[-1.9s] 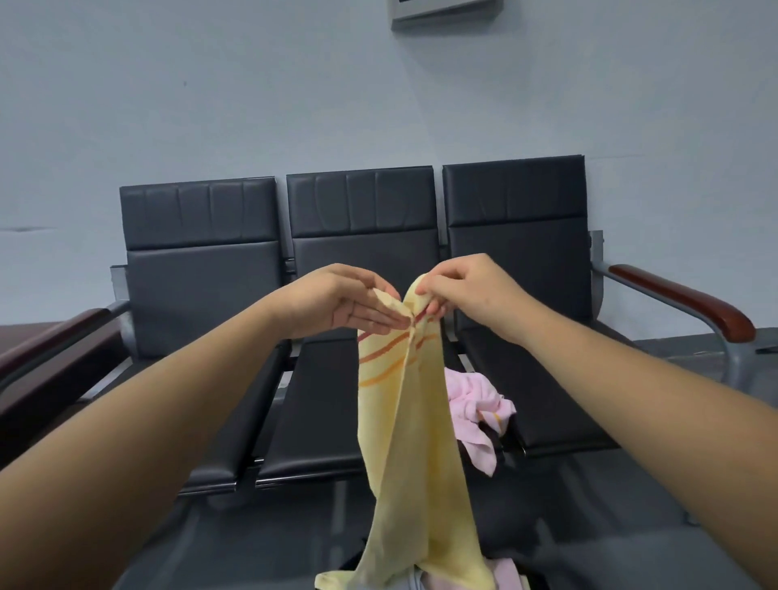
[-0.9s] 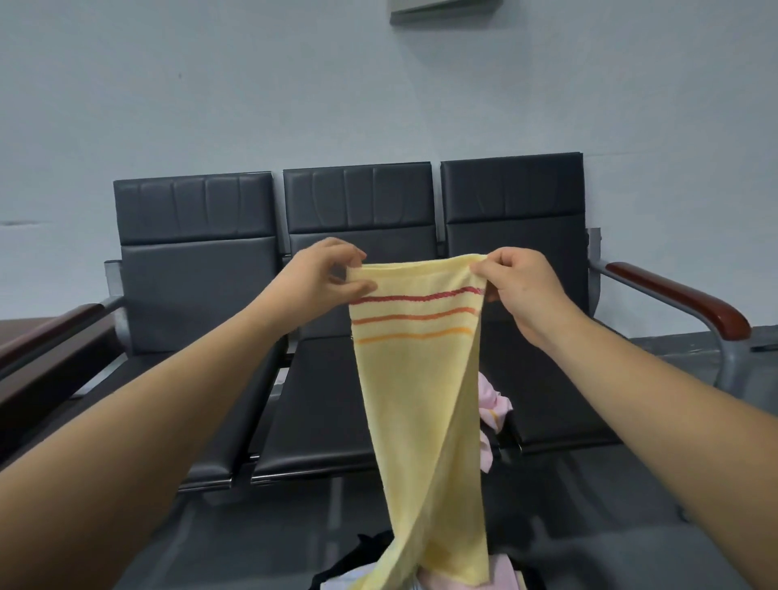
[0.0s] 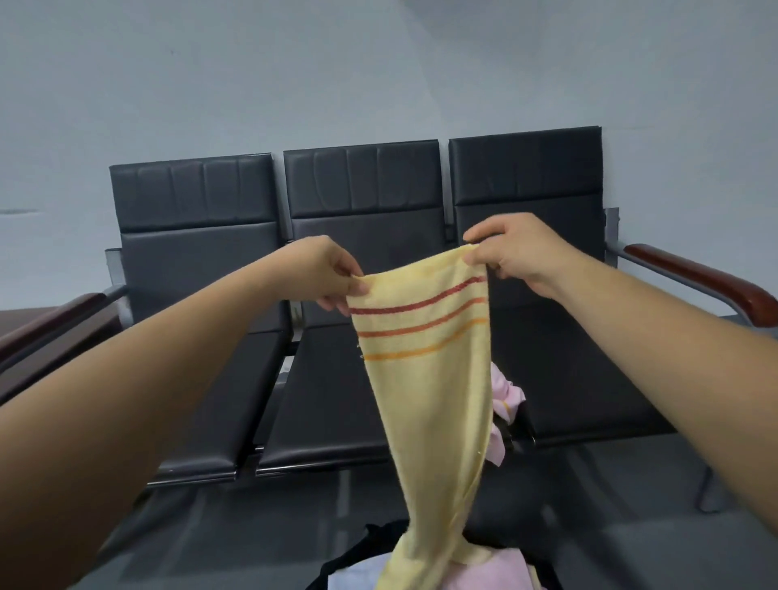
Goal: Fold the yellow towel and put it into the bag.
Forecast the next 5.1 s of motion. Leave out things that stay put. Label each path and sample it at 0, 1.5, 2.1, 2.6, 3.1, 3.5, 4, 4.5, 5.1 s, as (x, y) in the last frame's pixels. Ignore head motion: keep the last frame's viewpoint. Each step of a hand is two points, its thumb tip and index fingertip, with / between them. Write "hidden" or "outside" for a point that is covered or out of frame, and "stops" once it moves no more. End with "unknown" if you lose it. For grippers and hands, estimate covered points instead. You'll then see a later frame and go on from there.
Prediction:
yellow striped towel: (432, 401) (371, 305) (381, 330) (389, 351) (377, 348) (382, 373) (379, 341) (360, 264) (359, 397)
left hand: (369, 290)/(366, 294) (334, 155)/(342, 161) (352, 213)/(380, 222) (346, 237)/(371, 259) (355, 247)/(373, 251) (329, 281)/(341, 287) (326, 271)/(333, 270) (316, 209)/(317, 211) (320, 398)/(320, 396)
right hand: (467, 262)/(463, 250) (357, 181)/(356, 181) (412, 209)/(394, 233) (390, 243)/(382, 247) (411, 226)/(387, 249) (399, 276)/(391, 275) (406, 262)/(408, 259) (379, 205)/(392, 201) (392, 384)/(393, 379)

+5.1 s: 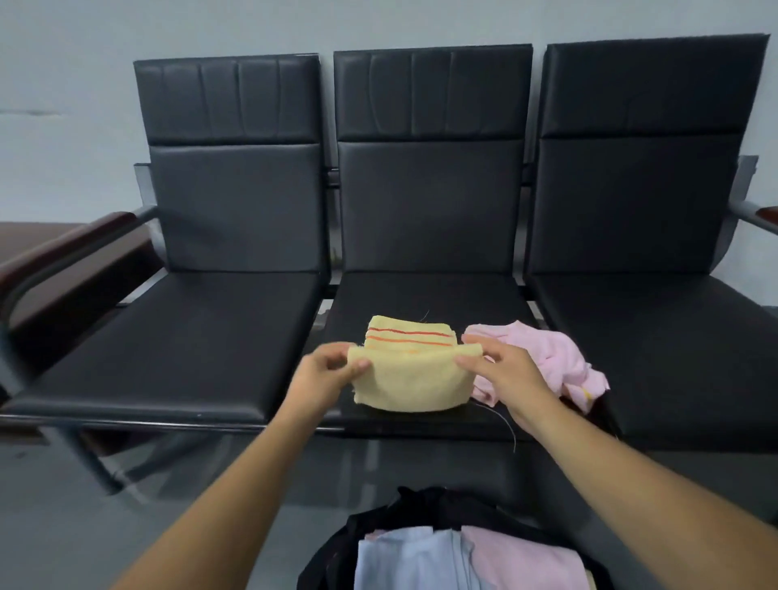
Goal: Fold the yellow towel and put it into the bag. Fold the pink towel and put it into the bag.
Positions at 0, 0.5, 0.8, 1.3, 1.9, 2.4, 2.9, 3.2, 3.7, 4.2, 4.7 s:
yellow striped towel: (413, 369) (411, 379) (412, 380) (408, 370) (405, 357) (452, 426) (523, 520) (494, 571) (409, 586) (419, 587) outside
left hand: (367, 365)/(367, 362) (363, 374)/(366, 356) (365, 349)/(363, 343) (375, 327)/(365, 329) (382, 317)/(381, 313) (435, 377)/(436, 368) (503, 463)/(503, 455) (472, 512)/(464, 511) (387, 557)/(353, 509) outside/(450, 588) outside/(450, 570)
right hand: (456, 358)/(456, 351) (453, 371)/(453, 365) (445, 354)/(454, 350) (440, 326)/(446, 326) (417, 325)/(425, 327) (493, 396)/(481, 388) (574, 506)/(550, 499) (535, 561)/(531, 555) (456, 571)/(463, 553) outside/(476, 557) outside/(476, 580)

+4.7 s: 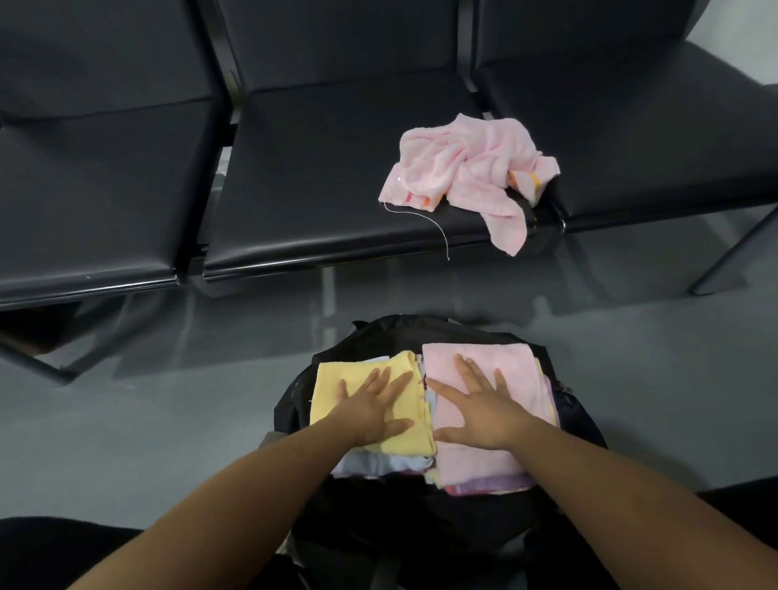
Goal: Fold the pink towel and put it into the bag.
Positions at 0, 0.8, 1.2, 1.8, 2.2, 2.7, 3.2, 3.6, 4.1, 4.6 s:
pink striped towel: (469, 168) (470, 163) (471, 167) (420, 226) (396, 329) (396, 319) (414, 287) (424, 287) (425, 320) (416, 334)
left hand: (408, 418)/(406, 374) (411, 193)/(410, 175) (430, 213)/(421, 198) (390, 112)/(387, 152) (357, 152)/(349, 158) (372, 123)/(361, 128) (364, 172)/(360, 192) (349, 266)/(338, 264) (356, 191)/(374, 171) (372, 177)/(342, 204)
right hand: (433, 429)/(429, 376) (498, 193)/(505, 184) (501, 195)/(502, 207) (428, 166)/(431, 146) (426, 120)/(424, 154) (371, 191)/(373, 199) (449, 119)/(440, 135) (546, 73)/(527, 84) (464, 146)/(432, 140) (359, 232)/(388, 231)

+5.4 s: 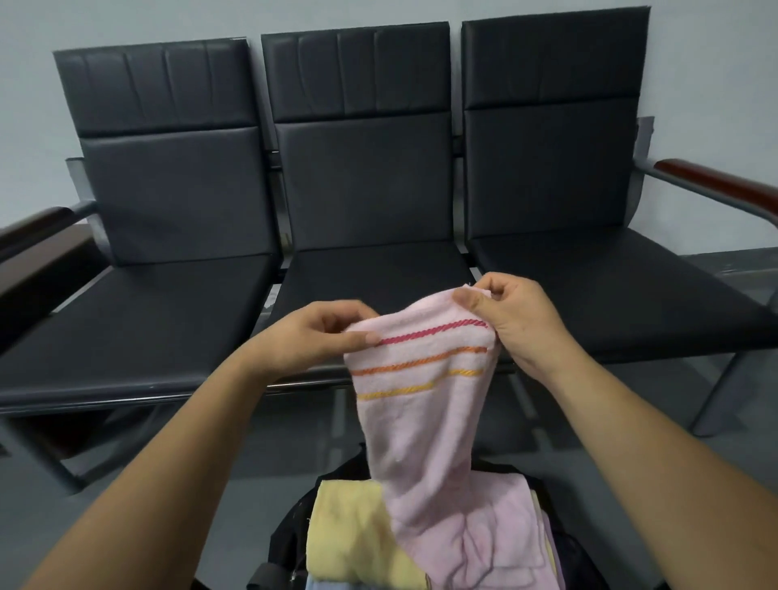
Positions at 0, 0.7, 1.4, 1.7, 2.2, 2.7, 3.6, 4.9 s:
pink striped towel: (425, 426) (418, 438) (438, 248) (432, 242) (401, 257) (417, 310) (441, 321) (415, 356)
left hand: (376, 334)/(383, 337) (361, 355)/(344, 354) (331, 35)/(329, 18) outside/(342, 16) (389, 130)/(407, 152) (376, 96)/(388, 132) (389, 246)/(407, 243) (353, 227)/(369, 231)
right hand: (449, 291)/(465, 310) (450, 312)/(448, 312) outside outside outside (470, 79)/(416, 152) (454, 180)/(450, 185) (465, 214)/(461, 215)

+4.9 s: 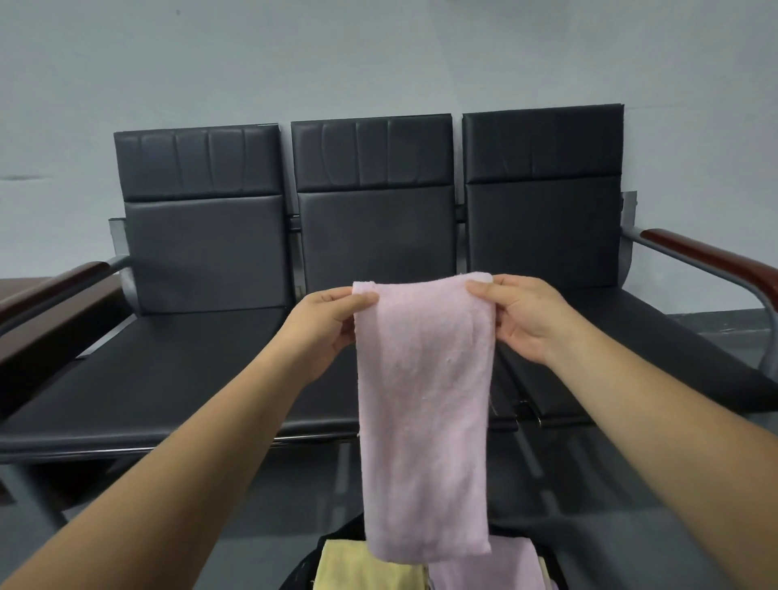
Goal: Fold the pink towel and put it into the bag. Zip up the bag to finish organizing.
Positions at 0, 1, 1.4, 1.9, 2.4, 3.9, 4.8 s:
pink striped towel: (424, 414) (394, 304) (401, 380) (395, 390) (394, 390) (375, 541) outside
left hand: (372, 299)/(385, 301) (369, 281)/(352, 298) (365, 357)/(358, 354) (357, 354)/(354, 361) (357, 345)/(358, 348) (347, 480)/(343, 479) outside/(392, 551)
right hand: (468, 289)/(464, 288) (437, 281)/(441, 275) (441, 354)/(441, 350) (425, 363)/(429, 354) (420, 351)/(419, 352) (397, 511)/(408, 507) (406, 534)/(425, 505)

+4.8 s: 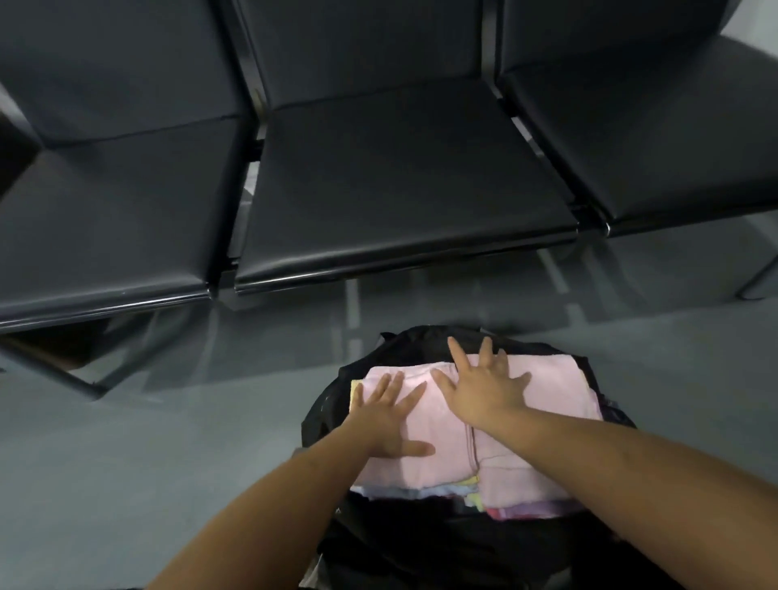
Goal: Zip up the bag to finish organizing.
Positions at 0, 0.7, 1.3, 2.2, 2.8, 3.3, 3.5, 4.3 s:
black duffel bag: (462, 493) (476, 480) (471, 471) (480, 476) (481, 483) (491, 479) (500, 478) (496, 509)
left hand: (430, 447)/(419, 381) (370, 344)/(368, 346) (343, 337)/(362, 333) (399, 343)/(405, 331) (437, 313)/(432, 312) (427, 315)/(414, 315) (447, 296)/(437, 303) (416, 385)/(407, 382)
right hand: (436, 367)/(453, 336) (442, 395)/(429, 379) (444, 394)/(429, 376) (445, 395)/(437, 365) (444, 408)/(450, 375) (447, 403)/(461, 367) (449, 416)/(485, 376) (431, 460)/(434, 399)

